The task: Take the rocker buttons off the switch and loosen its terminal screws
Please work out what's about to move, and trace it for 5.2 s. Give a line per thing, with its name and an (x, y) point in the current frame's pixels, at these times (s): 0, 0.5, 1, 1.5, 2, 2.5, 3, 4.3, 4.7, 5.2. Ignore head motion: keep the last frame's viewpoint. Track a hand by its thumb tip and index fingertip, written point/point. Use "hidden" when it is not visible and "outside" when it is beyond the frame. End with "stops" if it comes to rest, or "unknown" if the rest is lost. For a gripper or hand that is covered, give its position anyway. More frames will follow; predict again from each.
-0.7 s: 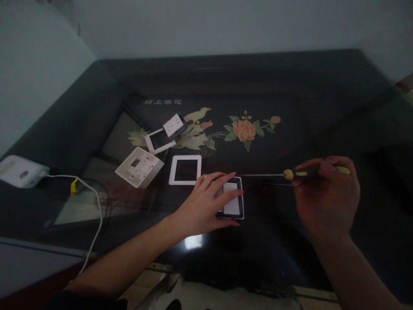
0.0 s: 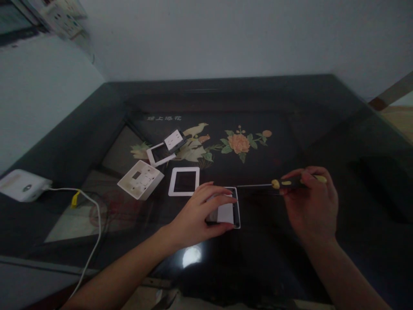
yellow and black screwdriver: (283, 183) (279, 182) (278, 183) (282, 187) (282, 188) (276, 188) (276, 185) (292, 183) (291, 185) (297, 192)
black switch body in white box: (222, 208) (221, 207) (221, 207) (220, 207) (219, 211) (216, 219) (226, 210) (232, 207) (231, 208) (230, 203)
white rocker button: (225, 211) (212, 173) (215, 172) stops
white rocker button: (213, 214) (213, 214) (213, 214) (216, 210) (215, 220) (216, 227) (230, 215) (228, 196) (228, 197) (230, 201)
left hand: (231, 225)/(236, 202) (217, 178)/(221, 169) (217, 168)/(223, 164) (229, 186)/(241, 188) (221, 189)/(231, 190) (211, 247)/(218, 198) (232, 237)/(220, 192) (241, 214)/(236, 183) (241, 215)/(235, 183) (243, 228)/(236, 181)
right hand: (301, 174)/(308, 174) (296, 172)/(304, 173) (294, 173)/(303, 174) (297, 174)/(307, 175) (296, 175)/(306, 174) (289, 174)/(297, 174) (288, 174)/(297, 173) (309, 174)/(319, 173) (307, 175)/(320, 173) (311, 180)/(332, 178)

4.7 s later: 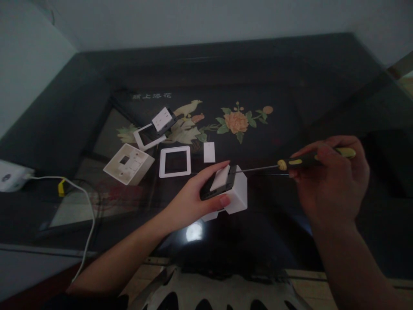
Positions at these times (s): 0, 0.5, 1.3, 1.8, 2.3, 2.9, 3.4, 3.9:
yellow and black screwdriver: (293, 163) (299, 170) (298, 172) (293, 165) (295, 161) (295, 158) (293, 158) (291, 157)
black switch body in white box: (225, 189) (225, 184) (224, 182) (222, 180) (222, 192) (224, 192) (221, 191) (221, 191)
white rocker button: (220, 178) (224, 183) (220, 180) (219, 178) (228, 190) (227, 185) (211, 148) (210, 153)
left hand: (235, 197)/(230, 163) (238, 209)/(231, 162) (238, 207)/(232, 162) (236, 203)/(230, 163) (233, 213)/(240, 181) (227, 195)/(234, 170) (218, 158)/(228, 130) (216, 152)/(223, 142)
right hand: (313, 151)/(329, 147) (318, 156)/(344, 151) (318, 160)/(344, 161) (312, 155)/(328, 152) (314, 148)/(326, 149) (315, 146)/(326, 148) (317, 145)/(327, 148) (315, 143)/(329, 140)

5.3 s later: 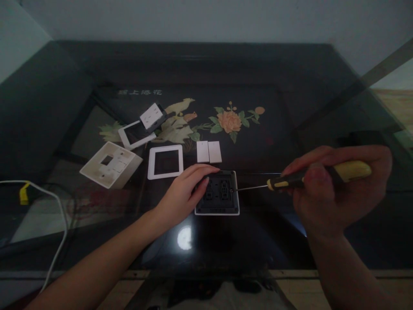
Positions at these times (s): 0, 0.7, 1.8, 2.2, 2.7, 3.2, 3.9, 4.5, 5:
yellow and black screwdriver: (294, 180) (259, 179) (265, 168) (259, 166) (260, 165) (254, 167) (254, 167) (249, 172) (254, 170)
right hand: (301, 163)/(320, 164) (239, 172)/(261, 170) (265, 169)/(266, 132) (254, 165)/(247, 142) (253, 164)/(249, 152) (253, 160)/(248, 151) (269, 165)/(231, 131) (249, 172)/(234, 151) (250, 168)/(236, 156)

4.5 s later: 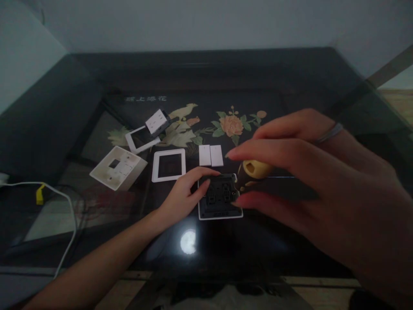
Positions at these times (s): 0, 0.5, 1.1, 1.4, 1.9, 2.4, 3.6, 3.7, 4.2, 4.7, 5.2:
right hand: (245, 176)/(231, 157) (246, 172)/(233, 161) (258, 176)/(232, 156) (249, 179)/(233, 166) (258, 168)/(234, 153) (258, 180)/(234, 166) unknown

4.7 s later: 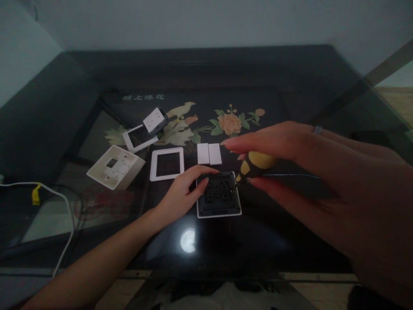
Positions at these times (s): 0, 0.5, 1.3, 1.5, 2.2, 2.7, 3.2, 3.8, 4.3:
right hand: (256, 171)/(223, 149) (251, 173)/(225, 151) (243, 171)/(212, 148) (256, 166)/(236, 151) (255, 177)/(237, 157) (242, 176)/(234, 154) (245, 169)/(227, 147) (254, 172)/(225, 142) (251, 173)/(223, 138)

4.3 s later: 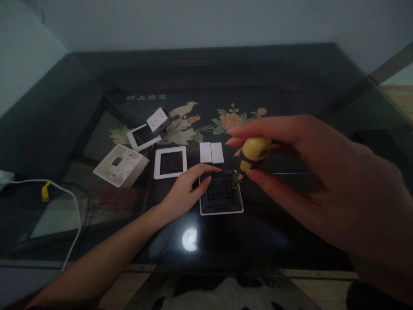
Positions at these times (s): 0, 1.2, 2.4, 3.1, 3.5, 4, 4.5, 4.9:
yellow and black screwdriver: (246, 165) (253, 163) (186, 174) (202, 164) (204, 165) (208, 167) (210, 163) (212, 164)
left hand: (209, 177)/(219, 173) (209, 177)/(220, 172) (197, 154)/(204, 142) (208, 150)/(215, 135) (212, 151)/(218, 136) (209, 166)/(239, 141) (222, 169)/(251, 148) (228, 170)/(237, 154)
right hand: (250, 169)/(224, 136) (251, 165)/(247, 116) (221, 222)/(216, 172) (227, 205)/(221, 169) (227, 204)/(219, 169) (227, 205)/(218, 172) stops

